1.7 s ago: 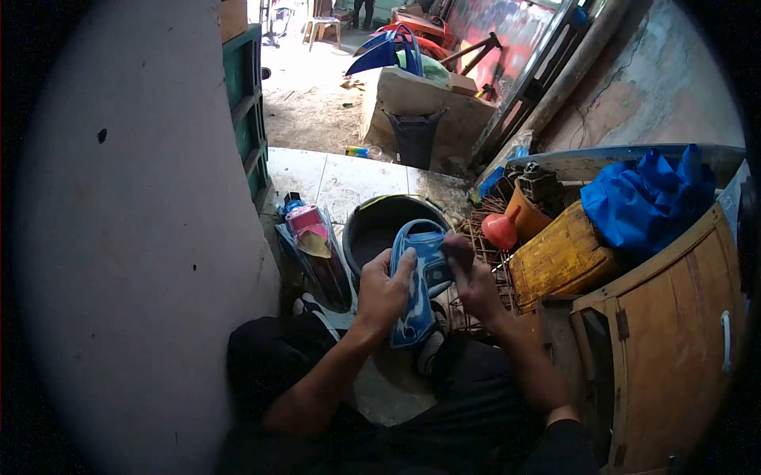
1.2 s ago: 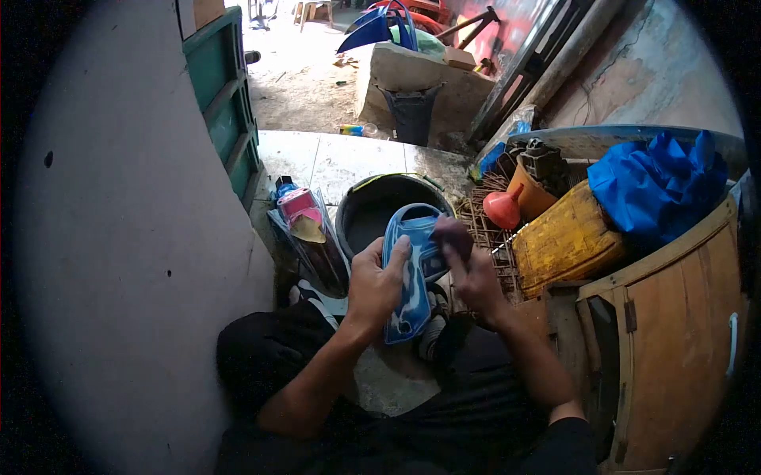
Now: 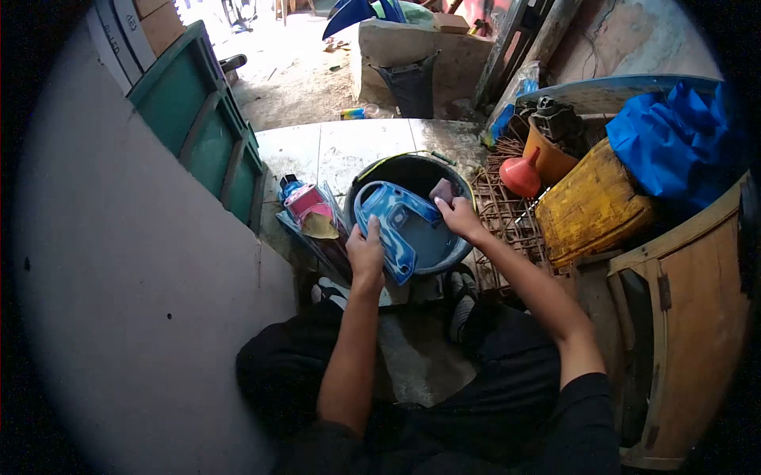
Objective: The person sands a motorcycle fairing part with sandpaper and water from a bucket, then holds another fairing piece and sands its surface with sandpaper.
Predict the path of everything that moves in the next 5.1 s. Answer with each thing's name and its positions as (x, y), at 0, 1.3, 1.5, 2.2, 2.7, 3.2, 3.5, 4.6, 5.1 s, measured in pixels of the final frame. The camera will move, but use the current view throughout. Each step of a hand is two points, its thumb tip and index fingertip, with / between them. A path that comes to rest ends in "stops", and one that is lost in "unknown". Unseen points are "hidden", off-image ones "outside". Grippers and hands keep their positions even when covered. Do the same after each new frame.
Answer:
blue plastic motorcycle fairing: (391, 220) (373, 233) (383, 228) (393, 259) (396, 253) (401, 251) (402, 253) (408, 244) (412, 254)
folded reddish-brown sandpaper: (442, 191) (424, 183) (416, 182) (411, 213) (415, 214) (423, 216) (430, 214) (429, 208) (430, 201)
left hand: (370, 216)/(378, 220) (360, 228)/(361, 230) (375, 220)/(370, 223) (382, 249)/(395, 262) (383, 248)/(393, 260) (388, 251)/(399, 262) (390, 252)/(399, 265) (406, 257)/(407, 265) (417, 268)/(416, 274)
right hand: (434, 200)/(444, 210) (417, 188)/(430, 196) (413, 189)/(413, 200) (414, 232)/(405, 211) (418, 227)/(411, 208) (432, 227)/(420, 203) (433, 226)/(423, 211) (434, 215)/(423, 209) (444, 208)/(421, 200)

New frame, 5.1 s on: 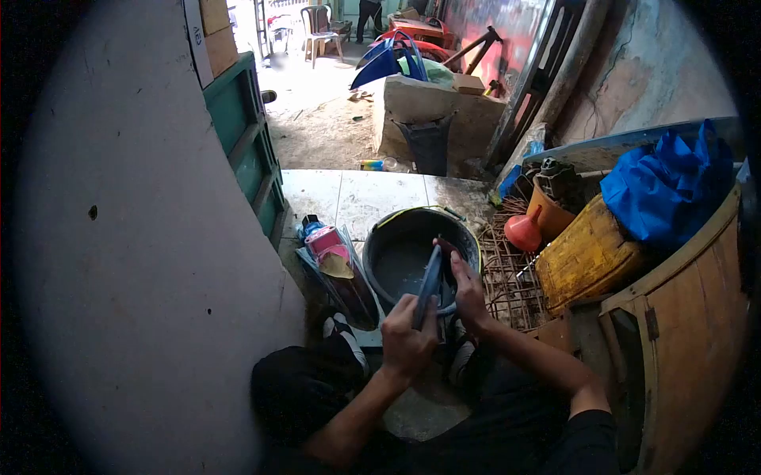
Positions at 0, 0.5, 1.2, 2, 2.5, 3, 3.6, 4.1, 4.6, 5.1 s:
right hand: (456, 253)/(437, 246) (456, 259)/(439, 254) (455, 259)/(440, 255) (460, 251)/(440, 244) (459, 257)/(442, 252) (456, 254)/(437, 247) (460, 258)/(446, 255) (454, 258)/(439, 251) (448, 266)/(435, 249) (447, 265)/(434, 263)

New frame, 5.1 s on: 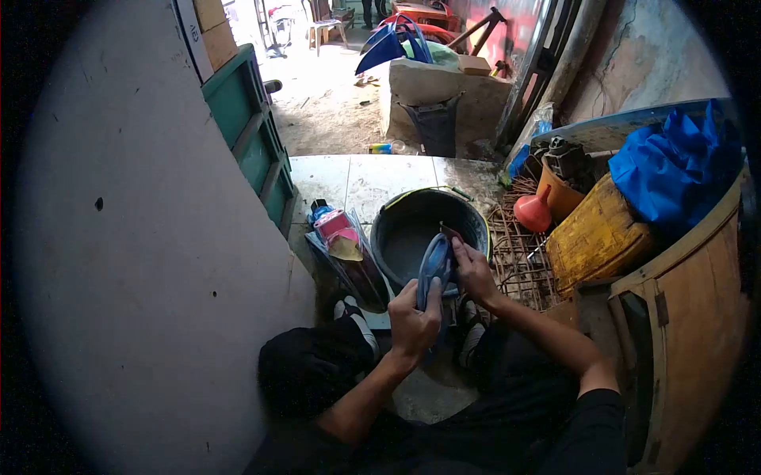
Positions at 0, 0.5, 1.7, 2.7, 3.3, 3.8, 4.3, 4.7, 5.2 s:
blue plastic motorcycle fairing: (436, 270) (428, 277) (423, 270) (425, 267) (409, 264) (403, 260) (407, 261) (410, 263) (434, 271)
folded reddish-brown sandpaper: (451, 234) (432, 243) (441, 241) (443, 233) (439, 244) (439, 245) (433, 248) (434, 245) (450, 234)
left hand: (435, 281)/(434, 291) (436, 280)/(428, 295) (424, 274)/(425, 287) (428, 279)/(426, 283) (392, 271)/(406, 278) (384, 266)/(399, 269) (393, 266)/(408, 273) (404, 273)/(414, 280) (430, 280)/(431, 289)
right hand: (453, 245)/(440, 243) (443, 251)/(428, 237) (449, 253)/(440, 230) (449, 252)/(440, 228) (442, 263)/(438, 238) (444, 262)/(435, 240) (442, 267)/(430, 243) (443, 256)/(434, 235) (454, 243)/(443, 235)

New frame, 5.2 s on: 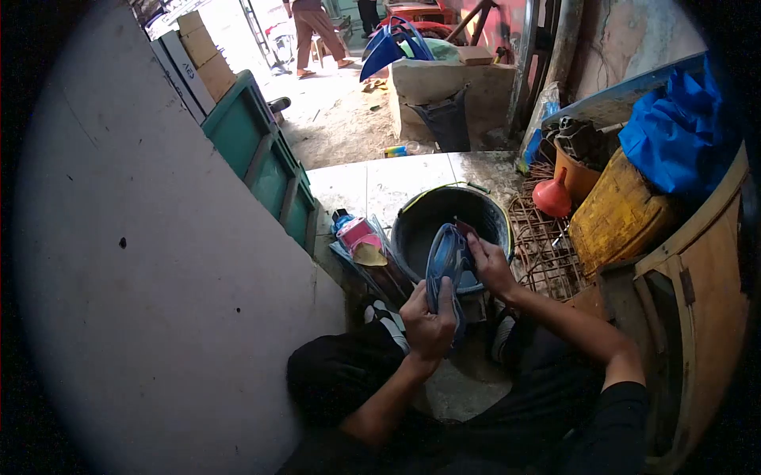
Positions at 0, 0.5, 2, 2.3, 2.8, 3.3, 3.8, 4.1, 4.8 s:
blue plastic motorcycle fairing: (446, 270) (447, 269) (443, 275) (435, 271) (440, 277) (443, 281) (443, 279) (440, 284) (446, 287)
folded reddish-brown sandpaper: (465, 230) (463, 230) (449, 239) (444, 244) (441, 248) (441, 250) (442, 253) (439, 257) (448, 256)
left hand: (442, 279)/(446, 288) (446, 279)/(449, 291) (435, 275)/(443, 287) (428, 271)/(437, 283) (432, 272)/(440, 285) (436, 273)/(444, 288) (430, 267)/(442, 287) (423, 265)/(436, 287) (431, 268)/(443, 291)
right hand: (470, 239)/(458, 232) (466, 236)/(453, 238) (457, 255)/(443, 233) (453, 260)/(438, 241) (448, 259)/(435, 244) (450, 260)/(437, 249) (453, 263)/(438, 252) (450, 268)/(437, 258) (454, 269)/(442, 256)

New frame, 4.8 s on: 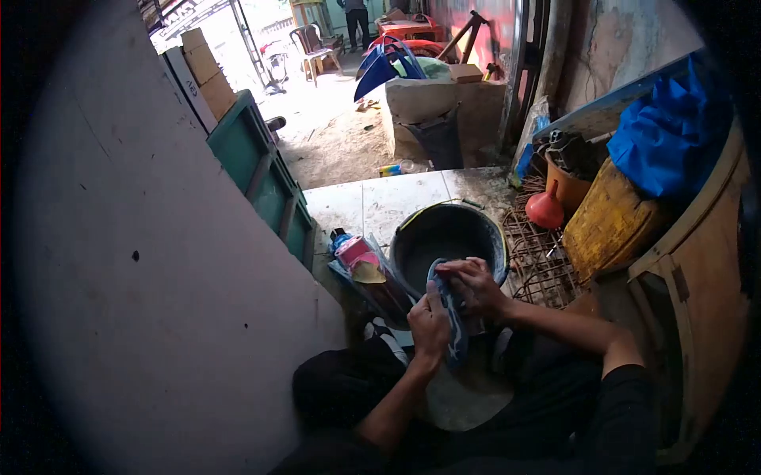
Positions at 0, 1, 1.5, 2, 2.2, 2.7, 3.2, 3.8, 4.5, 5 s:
blue plastic motorcycle fairing: (446, 300) (450, 302) (453, 319) (450, 300) (451, 299) (451, 309) (455, 297) (458, 295) (457, 294) (453, 305)
folded reddish-brown sandpaper: (447, 271) (452, 261) (440, 274) (447, 264) (448, 255) (445, 263) (456, 252) (456, 253) (458, 249) (448, 265)
left hand: (431, 282)/(443, 304) (433, 280)/(445, 303) (434, 284)/(447, 305) (443, 286)/(447, 311) stops
right hand: (453, 283)/(441, 270) (458, 272)/(445, 256) (452, 281)/(436, 266) (458, 271)/(445, 256) (459, 264)/(445, 255) (455, 273)/(441, 261) (464, 264)/(450, 254) (463, 263)/(450, 257) (462, 261)/(451, 254) (461, 273)/(448, 259)

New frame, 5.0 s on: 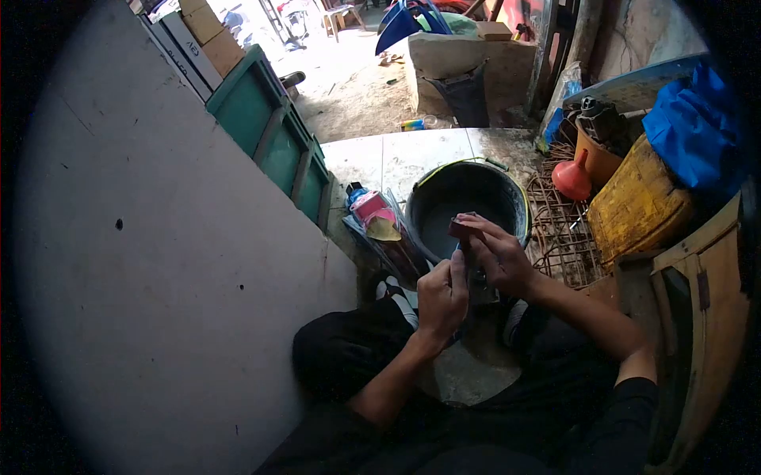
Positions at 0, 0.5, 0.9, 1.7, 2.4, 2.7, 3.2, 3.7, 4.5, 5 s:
blue plastic motorcycle fairing: (465, 273) (461, 260) (442, 253) (449, 232) (427, 231) (433, 230) (425, 227) stops
folded reddish-brown sandpaper: (463, 229) (475, 215) (459, 232) (449, 248) (453, 238) (455, 247) (459, 228) (461, 235) (467, 220) (460, 224)
left hand: (458, 254)/(459, 280) (444, 249)/(453, 275) (412, 244)/(436, 273) (420, 233)/(448, 234) (424, 242)/(433, 231) (413, 239)/(441, 233) (411, 240)/(431, 232) (420, 242)/(440, 235) (427, 245)/(440, 241) (423, 243)/(437, 241)
right hand: (476, 239)/(463, 221) (481, 229)/(467, 212) (469, 246)/(452, 227) (462, 274)/(439, 256) (466, 259)/(446, 237) (467, 277)/(443, 264) (466, 252)/(450, 228) (462, 262)/(451, 229) (471, 238)/(459, 218) (467, 243)/(452, 225)

